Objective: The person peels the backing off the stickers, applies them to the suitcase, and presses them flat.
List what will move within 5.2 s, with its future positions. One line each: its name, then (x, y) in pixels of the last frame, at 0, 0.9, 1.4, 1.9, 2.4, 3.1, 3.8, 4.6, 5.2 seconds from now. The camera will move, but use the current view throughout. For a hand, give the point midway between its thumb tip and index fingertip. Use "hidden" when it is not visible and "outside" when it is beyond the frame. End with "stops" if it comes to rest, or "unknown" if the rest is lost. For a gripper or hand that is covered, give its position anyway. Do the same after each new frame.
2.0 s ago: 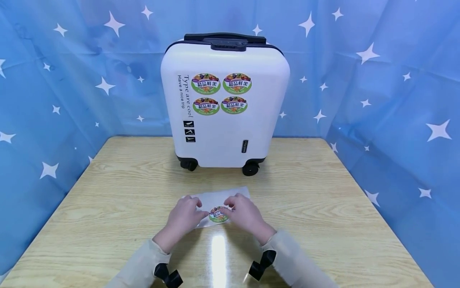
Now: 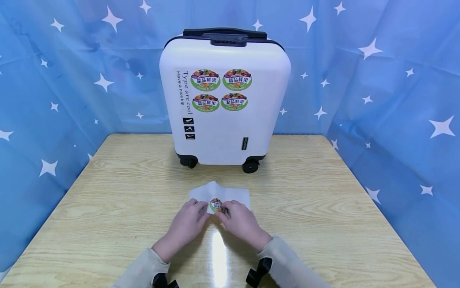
white sticker backing sheet: (218, 200) (225, 195) (225, 193) (222, 190) (222, 191) (219, 194) (222, 191) (216, 193) (210, 204)
oval fruit sticker: (217, 206) (218, 201) (218, 199) hidden hidden (222, 203) (226, 203) (232, 195) (225, 192)
oval fruit sticker: (239, 203) (232, 198) (229, 194) (226, 191) (228, 192) (227, 192) (227, 198) (228, 205) (232, 211)
left hand: (214, 211) (221, 203) (221, 200) (226, 207) (224, 207) (220, 204) (212, 202) (204, 202) (212, 194)
right hand: (223, 212) (220, 203) (224, 200) (222, 199) (224, 201) (230, 203) (239, 203) (248, 196) (241, 193)

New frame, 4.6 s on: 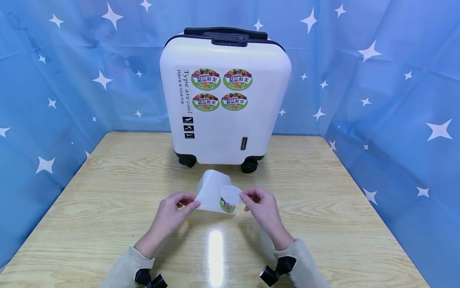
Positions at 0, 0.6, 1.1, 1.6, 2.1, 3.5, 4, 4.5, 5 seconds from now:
white sticker backing sheet: (215, 193) (208, 204) stops
oval fruit sticker: (231, 195) (224, 192) (222, 190) (218, 190) (220, 186) (219, 187) (217, 182) (216, 176) (215, 167)
left hand: (203, 201) (211, 194) (220, 187) (221, 184) (218, 183) (215, 185) (213, 182) (211, 176) (209, 167)
right hand: (246, 195) (240, 193) (235, 191) (227, 197) (226, 198) (235, 189) (234, 184) (233, 176) (231, 168)

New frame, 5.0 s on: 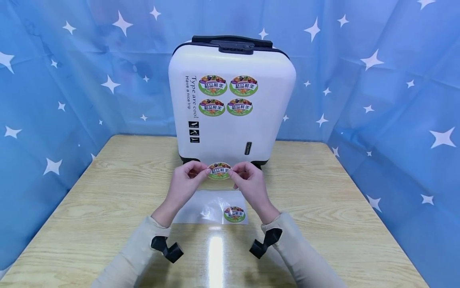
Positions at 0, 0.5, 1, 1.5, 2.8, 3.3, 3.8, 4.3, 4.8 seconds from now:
oval fruit sticker: (220, 170) (220, 162) (218, 154) (217, 142) (214, 128) stops
left hand: (214, 170) (214, 163) (212, 152) (212, 140) (210, 126) (211, 125) (207, 129) (207, 130) (215, 123)
right hand: (236, 171) (235, 163) (233, 154) (232, 142) (228, 128) (229, 127) (230, 131) (230, 131) (231, 124)

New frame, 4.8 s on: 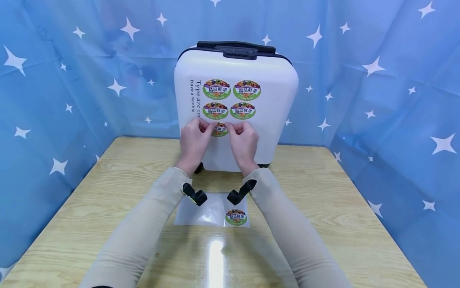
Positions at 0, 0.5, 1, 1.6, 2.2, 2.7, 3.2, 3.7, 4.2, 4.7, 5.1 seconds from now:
left hand: (218, 126) (218, 136) (213, 132) (212, 133) (211, 135) (211, 135) (212, 136) (213, 138) (219, 145) (223, 156) (225, 164)
right hand: (234, 127) (231, 136) (233, 131) (234, 136) (237, 121) (236, 121) (233, 131) (234, 139) (236, 143) (237, 155) (241, 165)

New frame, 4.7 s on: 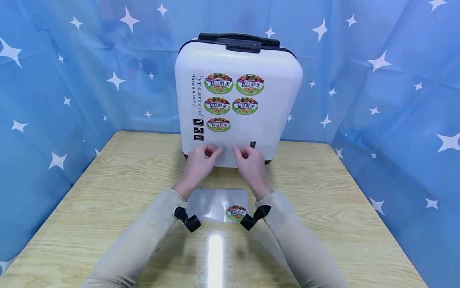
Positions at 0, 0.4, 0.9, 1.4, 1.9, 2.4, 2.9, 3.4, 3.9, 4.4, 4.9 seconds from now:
white sticker backing sheet: (213, 205) (213, 205) (213, 205) (213, 205) (214, 204) (211, 206) (214, 204) (220, 199) stops
left hand: (225, 152) (226, 161) (226, 177) (226, 187) (225, 207) (227, 219) (230, 210) (231, 204) stops
right hand: (239, 152) (243, 162) (244, 173) (247, 186) (247, 209) (243, 217) (240, 214) (235, 204) (233, 203) (235, 205) (238, 204)

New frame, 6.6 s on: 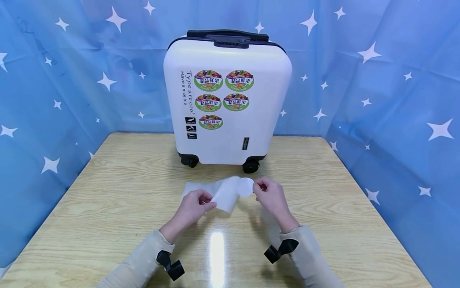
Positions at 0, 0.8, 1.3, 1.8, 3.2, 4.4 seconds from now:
oval fruit sticker: (245, 187) (236, 184) (231, 183) (228, 181) (229, 188) (233, 169)
left hand: (219, 203) (229, 187) (230, 177) (230, 178) (228, 184) (229, 169)
right hand: (260, 186) (251, 184) (244, 187) (237, 193) (244, 186) (249, 169)

